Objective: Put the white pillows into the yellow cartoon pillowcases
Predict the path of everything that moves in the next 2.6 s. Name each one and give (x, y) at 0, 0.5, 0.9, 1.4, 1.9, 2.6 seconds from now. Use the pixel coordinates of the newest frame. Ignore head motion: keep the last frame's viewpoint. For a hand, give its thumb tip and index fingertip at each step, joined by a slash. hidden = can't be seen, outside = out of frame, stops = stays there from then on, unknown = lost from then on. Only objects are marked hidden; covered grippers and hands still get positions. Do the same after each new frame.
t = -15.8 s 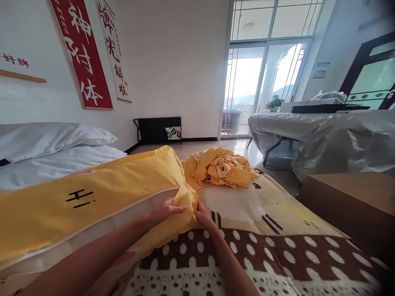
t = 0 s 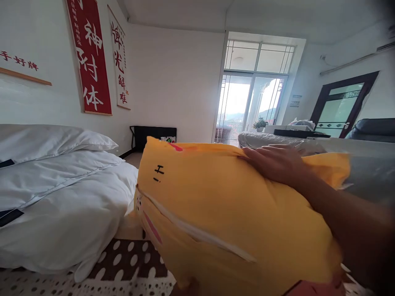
pillow in yellow cartoon pillowcase: (231, 218) (213, 224) (202, 222) (208, 214) (208, 201) (181, 210)
left hand: (185, 280)/(185, 263) (173, 173)/(173, 153) (159, 206)/(159, 189) (202, 187)/(198, 178) (197, 159)/(186, 159) (197, 174)/(193, 175)
right hand: (246, 157)/(248, 159) (253, 184)/(259, 179) (269, 189)/(276, 193) (221, 187)/(225, 189) (233, 162)/(235, 169) (207, 175)/(210, 179)

